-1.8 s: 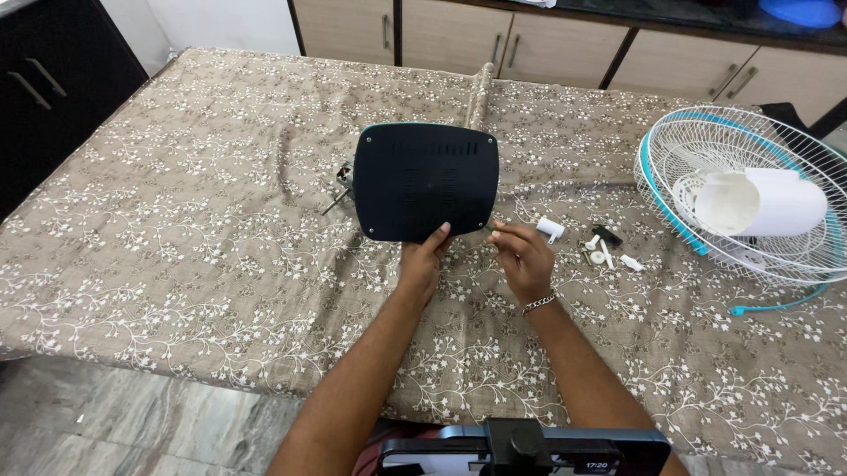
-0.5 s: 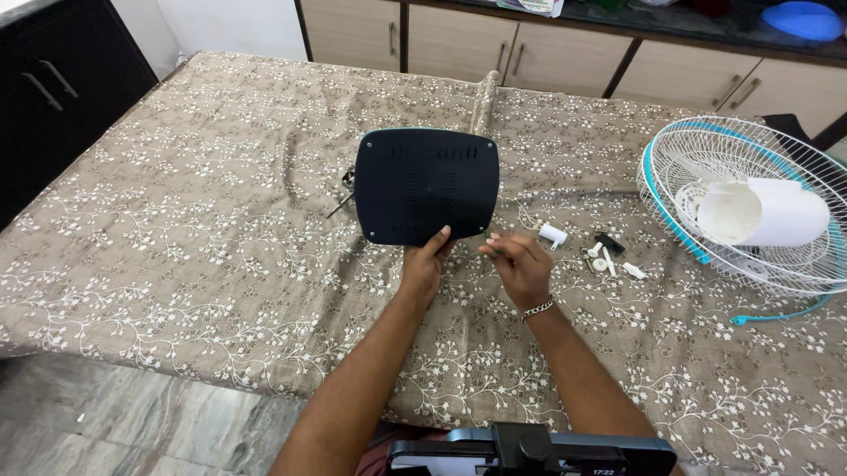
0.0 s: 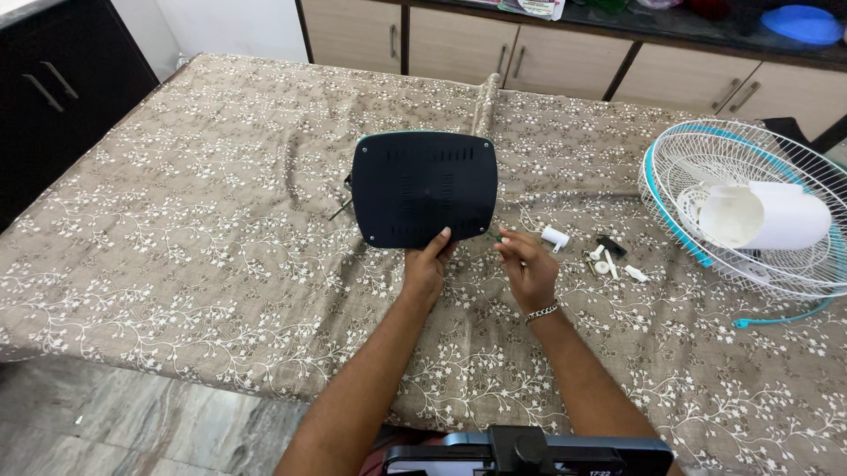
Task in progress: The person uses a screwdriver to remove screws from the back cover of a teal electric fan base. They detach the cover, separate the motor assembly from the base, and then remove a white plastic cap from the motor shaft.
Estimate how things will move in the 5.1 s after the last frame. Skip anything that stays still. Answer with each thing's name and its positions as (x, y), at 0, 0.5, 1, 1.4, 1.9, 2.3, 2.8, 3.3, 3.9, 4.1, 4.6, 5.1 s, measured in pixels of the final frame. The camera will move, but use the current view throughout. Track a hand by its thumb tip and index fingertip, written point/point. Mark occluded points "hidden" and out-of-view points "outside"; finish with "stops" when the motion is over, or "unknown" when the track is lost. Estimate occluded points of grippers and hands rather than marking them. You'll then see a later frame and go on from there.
teal fan base with black bottom cover: (423, 189) (425, 188) (421, 190) (420, 194) (431, 194) (429, 194) (434, 194) (441, 199) (436, 198) (435, 197) (417, 195) (417, 194)
left hand: (447, 231)/(430, 216) (447, 230)/(427, 217) (446, 230)/(429, 218) (446, 231)/(434, 219) (451, 235)/(435, 223) (449, 235)/(435, 221) (453, 235)/(438, 224) (453, 239)/(442, 228) (452, 235)/(442, 224) (449, 236)/(439, 223) (439, 229)/(431, 219) (442, 230)/(432, 219)
right hand: (501, 248)/(506, 240) (508, 244)/(508, 234) (496, 244)/(511, 238) (504, 252)/(509, 247) (494, 249)/(505, 255) (497, 243)/(503, 248) (497, 250)/(509, 257) (495, 245)/(483, 254) (495, 248)/(499, 248) (492, 246)/(501, 251) (492, 237)/(485, 252) (508, 215)/(506, 236)

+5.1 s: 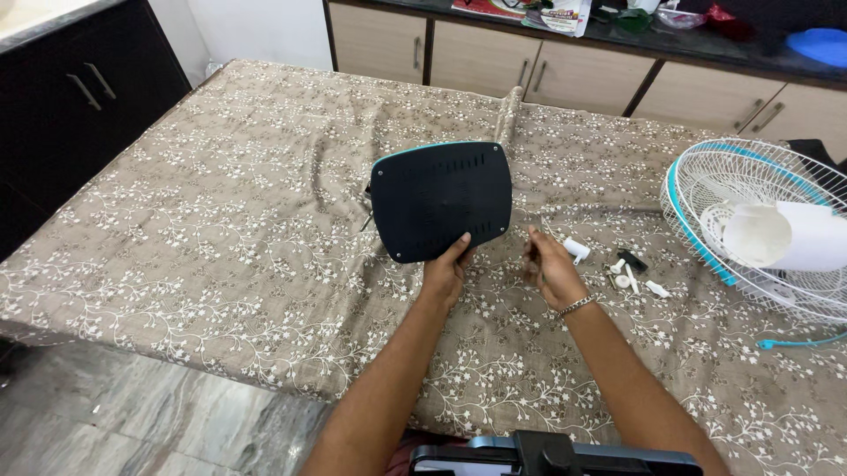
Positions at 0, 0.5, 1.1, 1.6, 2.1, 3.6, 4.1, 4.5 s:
teal fan base with black bottom cover: (442, 201) (454, 202) (471, 205) (478, 209) (462, 236) (458, 242) (391, 263) (355, 259)
green-handled screwdriver: (532, 241) (546, 238) (558, 233) (557, 238) (545, 246) (597, 282) stops
left hand: (466, 237)/(456, 226) (475, 244)/(468, 228) (485, 254)/(474, 236) (449, 236)/(445, 225) (394, 225)/(391, 209) (372, 216)/(379, 213) (304, 193)/(329, 213) (281, 182)/(305, 200)
right hand: (533, 225)/(530, 245) (519, 235)/(532, 242) (529, 229)/(542, 235) (516, 243)/(529, 226) (507, 258)/(519, 247) (489, 253)/(509, 226) (427, 321)/(428, 278) (426, 330)/(414, 301)

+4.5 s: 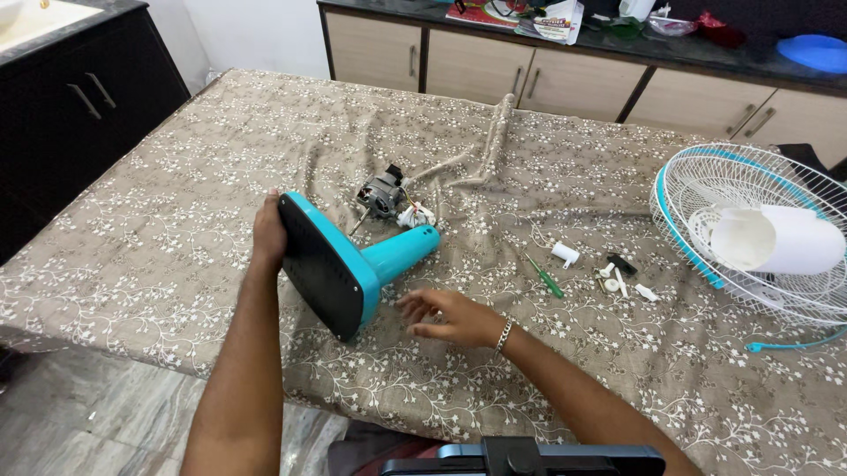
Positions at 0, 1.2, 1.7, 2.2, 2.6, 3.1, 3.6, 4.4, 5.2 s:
teal fan base with black bottom cover: (341, 264) (314, 263) stops
fan motor assembly with white bracket: (383, 196) (383, 196) (383, 196) (385, 190) (385, 190) (399, 190) (431, 200) (484, 233) (486, 252)
left hand: (270, 191)/(295, 208) (336, 268)/(355, 220) (407, 226)/(373, 189) (418, 221)/(392, 206) (406, 219)/(400, 218) (403, 222)/(399, 207) (406, 230)/(418, 214) (420, 257)/(455, 247) (412, 307)/(421, 252)
right hand: (412, 333)/(400, 305) (492, 259)/(511, 240) (482, 265)/(497, 252) (482, 268)/(491, 262) (481, 268)/(492, 265) (484, 265)/(497, 261) (482, 258)/(497, 249) (488, 262)/(502, 240) (485, 276)/(511, 250)

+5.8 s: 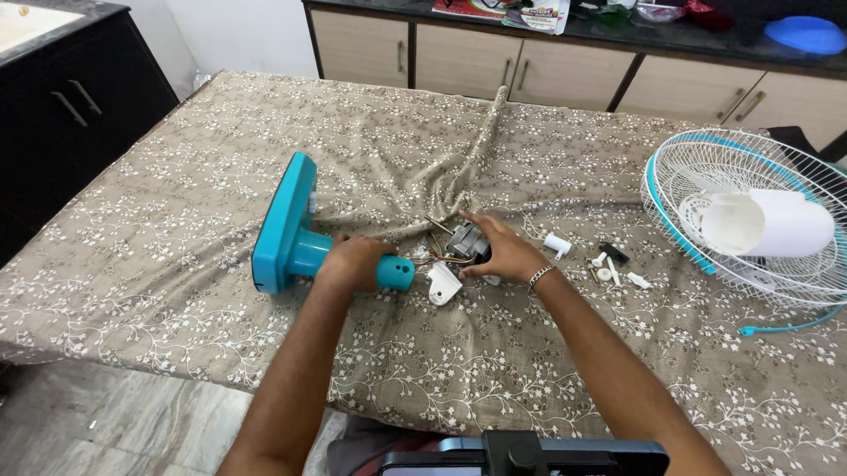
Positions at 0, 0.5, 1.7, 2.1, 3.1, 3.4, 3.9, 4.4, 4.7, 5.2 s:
teal fan base with black bottom cover: (304, 242) (303, 244) (303, 255) (308, 261) (316, 231) (314, 228) (315, 226) (310, 227) stops
left hand: (372, 282)/(395, 256) (373, 285)/(396, 253) (384, 281)/(402, 244) (389, 266)/(414, 245) (408, 301)/(426, 252) (402, 294)/(416, 249) (399, 287)/(416, 252) (403, 289)/(420, 250) (407, 297)/(422, 247) (395, 280)/(411, 237)
right hand: (461, 280)/(464, 212) (462, 272)/(468, 222) (460, 262)/(480, 224) (457, 263)/(479, 227) (458, 270)/(467, 234) (460, 265)/(470, 232) (453, 276)/(453, 253) (445, 279)/(441, 266) (444, 297)/(443, 284) (433, 298)/(435, 266)

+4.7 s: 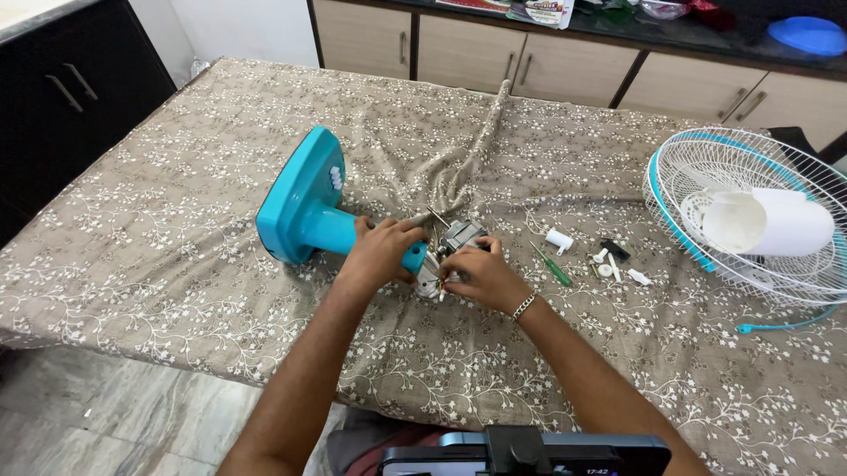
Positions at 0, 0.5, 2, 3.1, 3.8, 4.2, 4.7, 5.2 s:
teal fan base with black bottom cover: (314, 214) (312, 213) (309, 252) (291, 242) (289, 244) (294, 247) (307, 247) (306, 242)
fan motor assembly with white bracket: (462, 237) (461, 236) (467, 241) (484, 231) (482, 228) (478, 229) (469, 237) (469, 237)
left hand: (409, 287)/(424, 238) (397, 270)/(414, 227) (407, 330)/(414, 276) (406, 260)/(418, 224) (404, 249)/(420, 243) (405, 261)/(408, 260) (408, 297)/(396, 283) (369, 254)/(378, 260)
right hand: (446, 288)/(445, 276) (435, 289)/(437, 257) (455, 233)/(478, 195) (474, 239)/(495, 214) (473, 234)/(496, 212) (468, 236)/(493, 213) (456, 248)/(481, 219) (460, 251)/(485, 222)

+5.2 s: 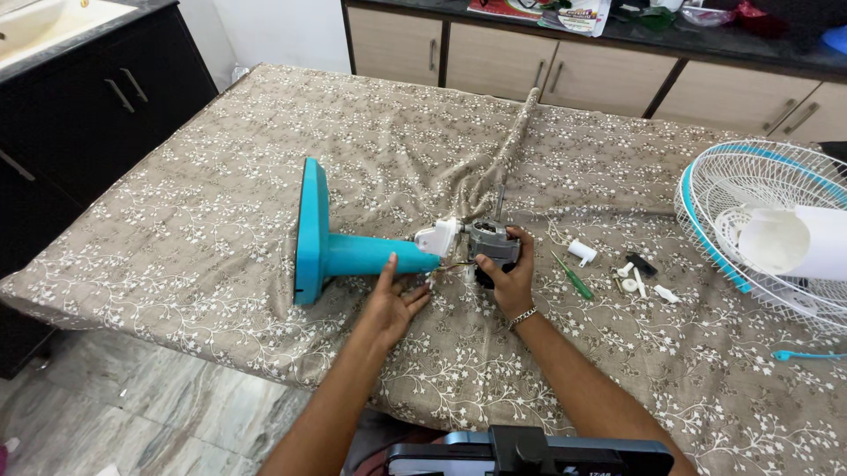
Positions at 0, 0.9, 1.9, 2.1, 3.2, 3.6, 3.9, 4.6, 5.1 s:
teal fan base with black bottom cover: (332, 245) (324, 235) (326, 223) (325, 222) (324, 217) (324, 219) (331, 222) stops
fan motor assembly with white bracket: (491, 246) (518, 231) (514, 237) (511, 238) (506, 242) (499, 245) (499, 244) (505, 242) (509, 241)
left hand: (392, 259)/(400, 265) (420, 225)/(417, 207) (422, 233)/(419, 209) (422, 234)/(419, 209) (416, 235)/(421, 216) (417, 236)/(419, 214) (427, 240)/(428, 218) (436, 245)/(439, 235) (439, 248)/(442, 239)
right hand: (481, 260)/(508, 232) (507, 238)/(535, 216) (501, 245)/(528, 225) (498, 248)/(525, 227) (495, 251)/(521, 228) (486, 260)/(513, 234) (486, 257)/(512, 232) (493, 252)/(520, 229) (498, 252)/(523, 227)

